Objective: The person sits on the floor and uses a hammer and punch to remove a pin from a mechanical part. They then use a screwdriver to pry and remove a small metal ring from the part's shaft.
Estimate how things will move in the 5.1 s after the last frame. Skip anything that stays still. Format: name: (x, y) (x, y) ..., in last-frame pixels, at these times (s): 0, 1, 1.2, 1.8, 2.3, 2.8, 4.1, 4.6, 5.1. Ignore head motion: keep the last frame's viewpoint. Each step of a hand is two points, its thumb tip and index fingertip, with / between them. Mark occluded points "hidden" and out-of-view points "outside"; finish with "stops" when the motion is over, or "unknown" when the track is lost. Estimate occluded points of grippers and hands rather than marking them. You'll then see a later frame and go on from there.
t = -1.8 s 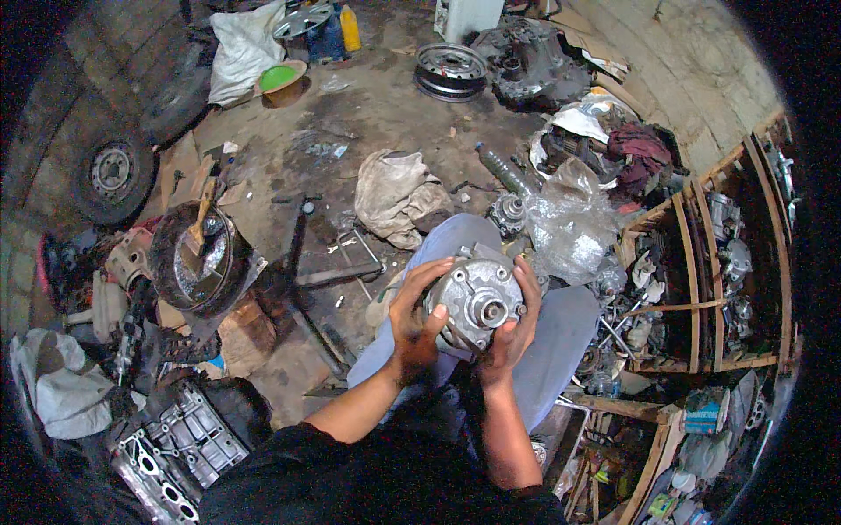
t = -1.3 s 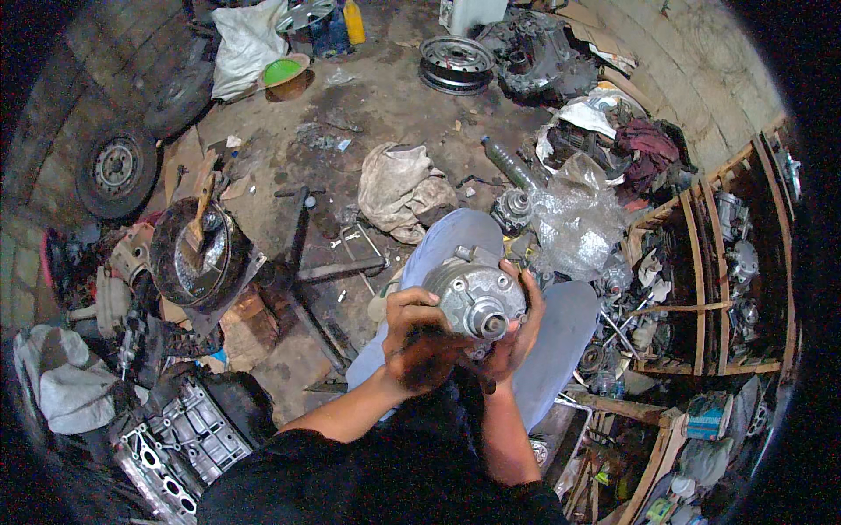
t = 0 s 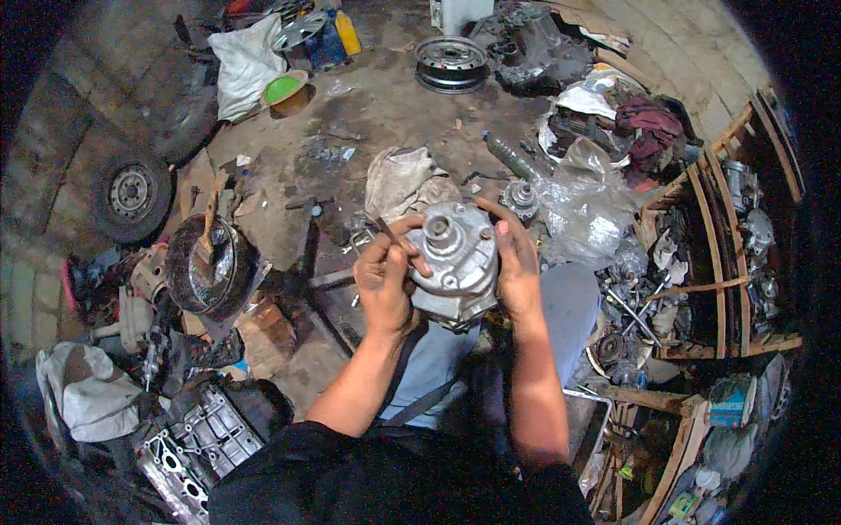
silver metal compressor housing: (455, 260) (471, 282) (473, 282) (466, 282) (460, 281) (451, 273) (469, 277) (457, 278) (463, 279)
long rusty bolt: (396, 238) (459, 323) (460, 322) (443, 313) (446, 319) (437, 310) (481, 321) (474, 317) (494, 312)
left hand: (395, 246)/(412, 252) (459, 329)/(451, 312) (467, 329)/(456, 312) (457, 318)/(444, 289) (480, 351)/(434, 279) (469, 322)/(405, 250) (488, 334)/(441, 270) (484, 334)/(422, 265) (485, 342)/(427, 273)
right hand: (503, 218)/(483, 207) (518, 239)/(485, 228) (523, 241)/(487, 227) (442, 335)/(508, 243) (457, 328)/(488, 237) (426, 316)/(421, 297) (468, 324)/(485, 320) (503, 323)/(580, 271) (555, 356)/(532, 280)

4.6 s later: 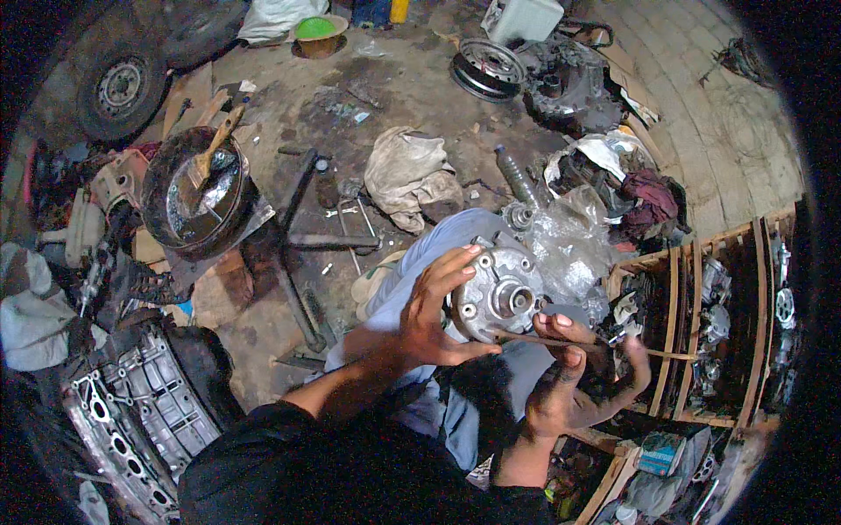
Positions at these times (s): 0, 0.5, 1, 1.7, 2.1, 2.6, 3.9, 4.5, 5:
left hand: (497, 348)/(473, 271) (496, 355)/(477, 280) (489, 354)/(477, 284) (489, 352)/(477, 285) (488, 357)/(479, 285) (492, 357)/(478, 285) (491, 353)/(449, 263) (490, 350)/(446, 268) (489, 349)/(448, 258)
right hand: (575, 353)/(632, 324) (589, 385)/(585, 318) (581, 389)/(529, 347) (526, 353)/(554, 344) (534, 344)/(567, 344) (539, 351)/(557, 340) (565, 366)/(590, 353) (528, 350)/(551, 332) (516, 347)/(544, 339)

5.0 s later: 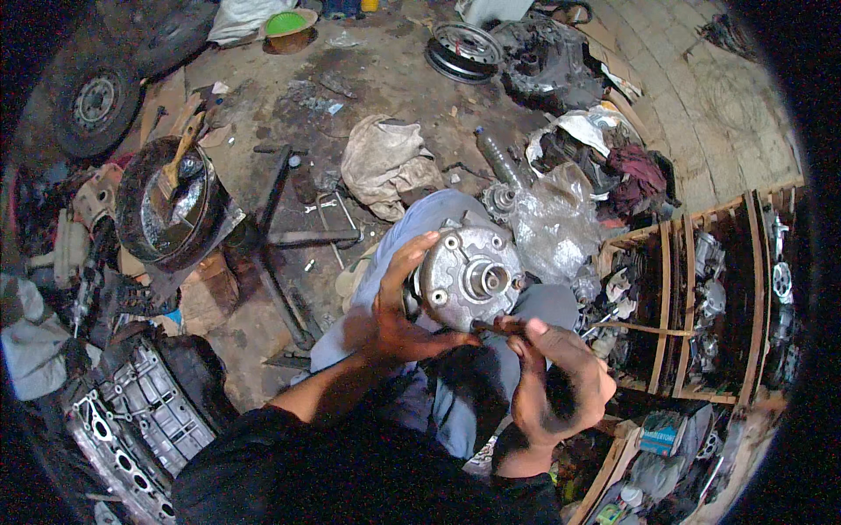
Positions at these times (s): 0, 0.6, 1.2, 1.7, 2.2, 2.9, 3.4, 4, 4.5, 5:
silver metal compressor housing: (468, 277) (456, 238) (466, 240) (466, 234) (454, 229) (455, 232) (460, 241) (456, 255) (453, 242) (469, 242)
long rusty bolt: (502, 333) (472, 204) (476, 146) (478, 148) (466, 149) (467, 157) (476, 169) hidden hidden (619, 220)
left hand: (472, 341)/(421, 250) (469, 271)/(428, 199) (475, 213)/(440, 170) (474, 212)/(438, 174) (468, 221)/(422, 179) (465, 224)/(417, 188) (477, 239)/(422, 198) (464, 219)/(414, 185) (467, 219)/(428, 183) (477, 249)/(429, 199)
right hand: (497, 341)/(525, 333) (552, 242)/(555, 195) (431, 304)/(522, 197) (434, 299)/(520, 196) (421, 307)/(514, 196) (421, 311)/(512, 196) (658, 199)/(611, 108) (468, 52)/(452, 58) (586, 75)/(506, 134) (640, 98)/(625, 121)

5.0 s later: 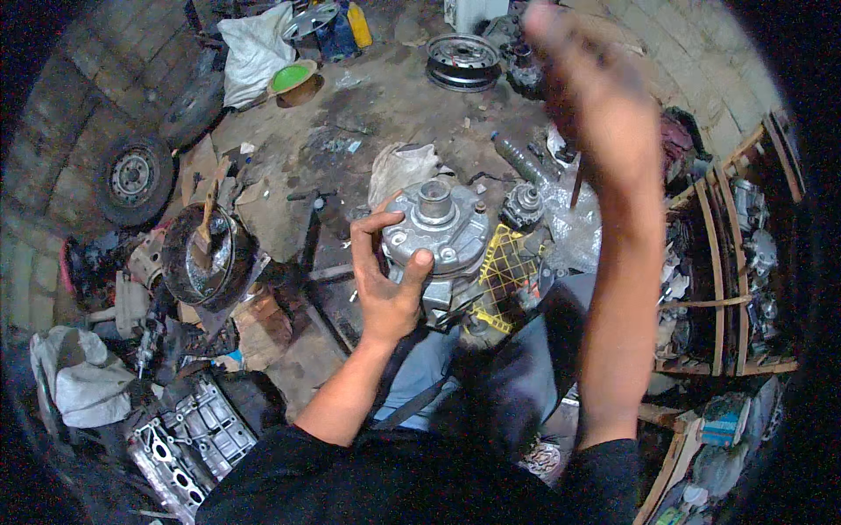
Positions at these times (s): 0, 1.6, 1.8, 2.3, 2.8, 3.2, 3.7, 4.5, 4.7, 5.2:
silver metal compressor housing: (438, 247) (437, 238) (441, 242) (440, 244) (437, 245) (431, 242) (435, 242) (457, 267) (456, 288) (440, 279)
long rusty bolt: (577, 184) (514, 221) (478, 229) (469, 232) (461, 215) (447, 209) (455, 206) (498, 224) (524, 272) (520, 331)
left hand: (438, 252)/(398, 215) (443, 242)/(397, 210) (451, 248)/(404, 213) (451, 250)/(405, 215) (447, 245)/(404, 211) (440, 246)/(398, 213) (446, 247)/(405, 213) (474, 309)/(427, 264) (473, 338)/(426, 294) (449, 323)/(399, 274)
right hand: (541, 40)/(548, 74) (639, 96)/(591, 98) (579, 59)/(526, 82) (486, 67)/(458, 122) (426, 126)/(418, 152) (444, 160)/(436, 141) (457, 157)/(458, 150) (569, 157)/(587, 122) (623, 240)/(635, 201) (618, 332)/(632, 296)

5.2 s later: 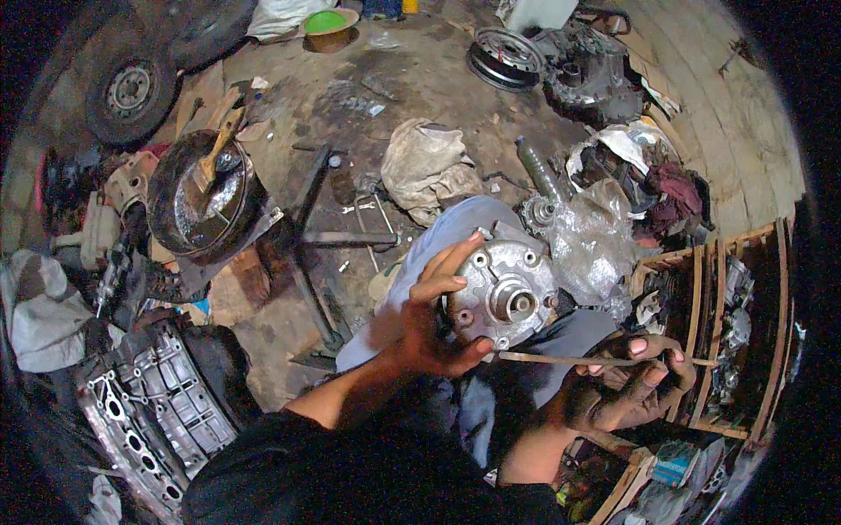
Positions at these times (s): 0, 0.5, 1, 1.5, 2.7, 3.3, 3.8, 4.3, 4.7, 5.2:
silver metal compressor housing: (502, 293) (498, 296) (499, 298) (496, 295) (479, 294) (506, 286) (542, 258) stops
long rusty bolt: (572, 361) (518, 358) (483, 353) (487, 349) hidden hidden hidden hidden hidden hidden
left hand: (495, 338)/(463, 279) (486, 341)/(458, 280) (489, 346)/(465, 280) (486, 342)/(462, 278) (422, 314)/(424, 260) (437, 311)/(460, 254) (548, 318)/(520, 215) (548, 306)/(518, 203) (550, 314)/(519, 216) (548, 324)/(527, 224)
right hand: (656, 379)/(673, 353) (593, 444)/(572, 395) (492, 406)/(506, 376) (504, 383)/(500, 378) (459, 337)/(523, 257) (484, 322)/(547, 259) (560, 285)/(581, 238) (579, 275)/(581, 230) (577, 289)/(580, 232) (582, 298)/(582, 236)

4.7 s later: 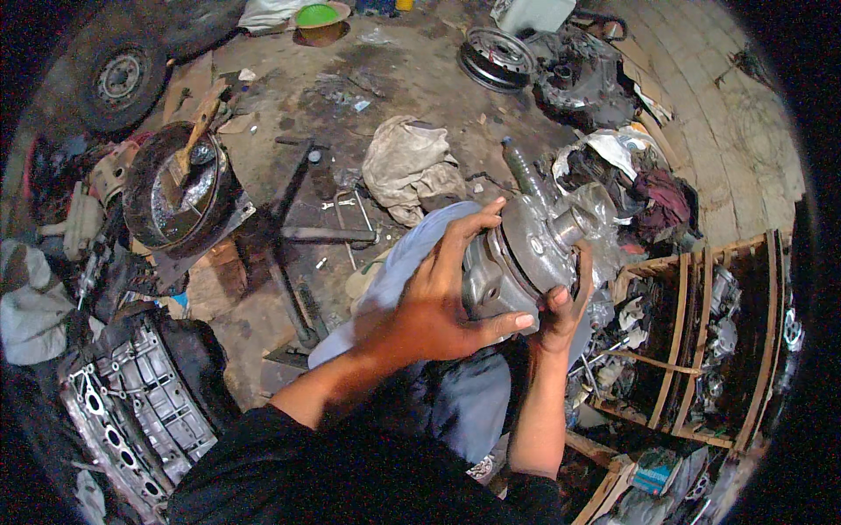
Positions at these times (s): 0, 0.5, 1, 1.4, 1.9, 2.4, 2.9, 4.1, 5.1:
silver metal compressor housing: (526, 260) (524, 264) (523, 264) (521, 264) (520, 266) (491, 313) (474, 309) (499, 313) (525, 337)
left hand: (526, 322)/(496, 218) (524, 332)/(504, 227) (526, 333)/(498, 228) (520, 334)/(501, 215) (512, 348)/(520, 256) (471, 357)/(475, 292) (439, 341)/(437, 261) (464, 332)/(470, 293) (485, 388)/(507, 301)
right hand: (556, 297)/(562, 237) (561, 306)/(564, 240) (540, 316)/(576, 241) (532, 318)/(567, 234) (506, 330)/(555, 249) (680, 403)/(698, 387) (513, 479)/(521, 459) (470, 357)/(534, 305) (485, 369)/(552, 334)

